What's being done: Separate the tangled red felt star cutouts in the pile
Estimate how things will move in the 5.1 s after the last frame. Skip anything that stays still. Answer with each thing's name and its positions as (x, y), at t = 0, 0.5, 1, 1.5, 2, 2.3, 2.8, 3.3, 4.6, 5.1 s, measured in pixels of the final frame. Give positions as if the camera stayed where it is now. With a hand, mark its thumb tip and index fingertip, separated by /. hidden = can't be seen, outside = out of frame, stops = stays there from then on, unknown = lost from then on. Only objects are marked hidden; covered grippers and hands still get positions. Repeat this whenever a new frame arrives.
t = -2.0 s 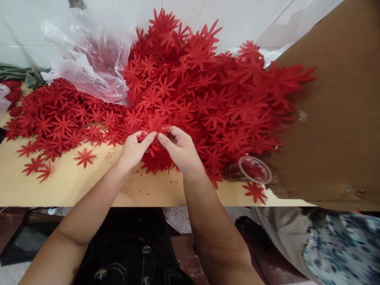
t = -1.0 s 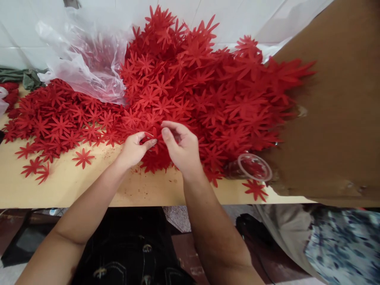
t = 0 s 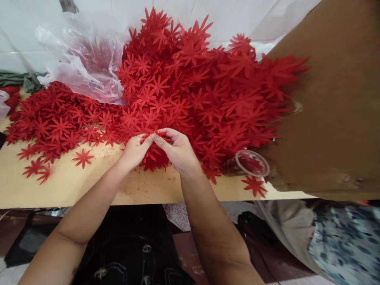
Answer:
stack of red felt star cutouts: (151, 137) (151, 141) (151, 138) (151, 137) (152, 137) (153, 136) (158, 131) (159, 131) (156, 135) (159, 131)
red felt star cutout: hidden hidden hidden (184, 118) (176, 123) (176, 122) hidden hidden hidden hidden
left hand: (157, 134)/(153, 145) (156, 137)/(153, 139) (158, 134)/(159, 139) (154, 134)/(150, 144) (156, 132)/(157, 138) (156, 131)/(156, 136) (164, 131)/(163, 129) (162, 131)/(159, 128) (159, 132)/(155, 137) (160, 129)/(160, 137)
right hand: (152, 137)/(154, 136) (172, 121)/(173, 132) (152, 133)/(153, 134) (177, 120)/(178, 127) (169, 124)/(171, 124) (178, 117)/(179, 130) (172, 120)/(170, 130) (179, 121)/(182, 111) (181, 119)/(180, 120) (162, 128)/(164, 130)

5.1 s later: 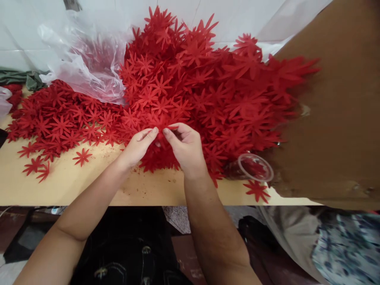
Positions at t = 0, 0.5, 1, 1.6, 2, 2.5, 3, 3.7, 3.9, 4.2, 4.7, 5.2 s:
stack of red felt star cutouts: (160, 132) (153, 137) (161, 133) (155, 132) (154, 134) (158, 131) (157, 133) (150, 129) (151, 128) (153, 129) (153, 128) (140, 122)
left hand: (160, 130)/(160, 138) (161, 131)/(161, 134) (166, 133)/(159, 136) (157, 136)/(158, 129) (159, 128)/(155, 133) (157, 128)/(159, 137) (166, 136)/(158, 131) (148, 128)/(144, 133) (151, 131)/(146, 134) (150, 126)/(151, 131) (149, 123)/(149, 126) (141, 122)/(138, 126)
right hand: (163, 129)/(164, 131) (182, 121)/(185, 125) (175, 123)/(177, 127) (161, 133)/(161, 127) (173, 124)/(173, 124) (165, 129)/(163, 131) (165, 126)/(166, 132) (167, 123)/(165, 118) (152, 129)/(154, 122) (160, 121)/(163, 135) (162, 123)/(167, 140) (170, 120)/(172, 136)

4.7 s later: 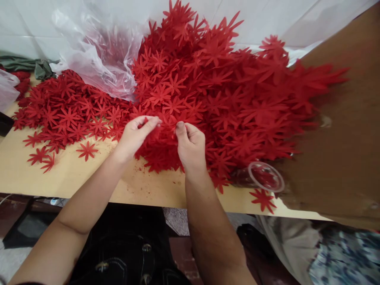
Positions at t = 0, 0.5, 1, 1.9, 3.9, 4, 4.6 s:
stack of red felt star cutouts: (166, 127) (152, 119) (159, 128) (162, 128) (160, 137) (160, 136) (164, 137)
left hand: (163, 121)/(162, 124) (153, 119)/(150, 123) (163, 129)/(158, 135) (160, 120)/(160, 127) (164, 130)/(158, 134) (166, 128)/(156, 139) (165, 133)/(159, 138)
right hand: (178, 122)/(179, 140) (186, 119)/(184, 136) (159, 131)/(159, 129) (177, 123)/(181, 141) (192, 123)/(188, 108) (182, 125)/(179, 113) (187, 124)/(193, 109)

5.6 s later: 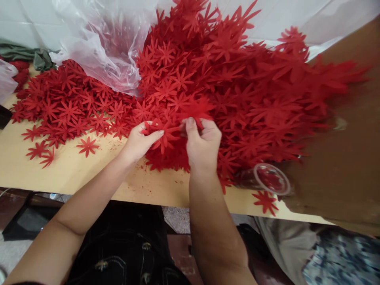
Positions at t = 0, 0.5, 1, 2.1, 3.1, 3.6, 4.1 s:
stack of red felt star cutouts: (164, 135) (167, 130) (172, 134) (174, 127) (182, 124) (174, 128) (177, 127)
left hand: (168, 132)/(162, 129) (165, 127)/(162, 125) (176, 128)/(174, 121) (175, 119)/(173, 112) (180, 124)/(172, 130) (174, 126)/(170, 132) (170, 127)/(174, 124)
right hand: (189, 115)/(186, 125) (192, 124)/(194, 132) (184, 122)/(193, 121) (206, 123)/(222, 103) unknown

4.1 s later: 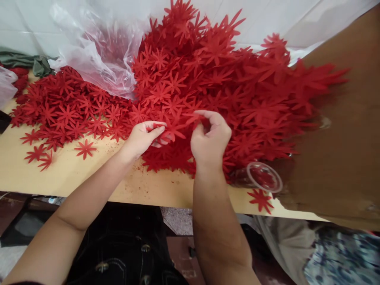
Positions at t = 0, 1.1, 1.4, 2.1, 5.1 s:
left hand: (164, 129)/(168, 126) (116, 123)/(120, 111) (106, 126)/(111, 116) (76, 98)/(78, 77) (236, 107)/(219, 74)
right hand: (197, 125)/(192, 114) (181, 144)/(177, 138) (161, 150)/(157, 143) (140, 150)/(136, 144) (256, 102)/(208, 72)

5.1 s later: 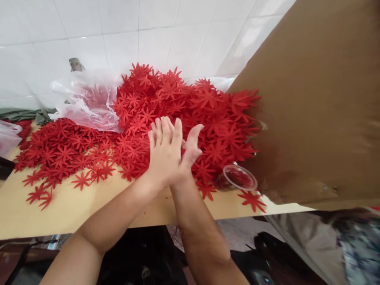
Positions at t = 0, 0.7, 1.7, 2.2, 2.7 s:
small bunch of red felt star cutouts: hidden hidden (157, 142) (151, 149) (159, 149)
left hand: (188, 131)/(173, 110) (190, 132)/(170, 113) (159, 139)/(158, 138) (147, 147)/(156, 144) (158, 148)/(164, 149)
right hand: (198, 127)/(162, 112) (196, 125)/(165, 111) (158, 138)/(164, 134) (227, 160)/(227, 162) unknown

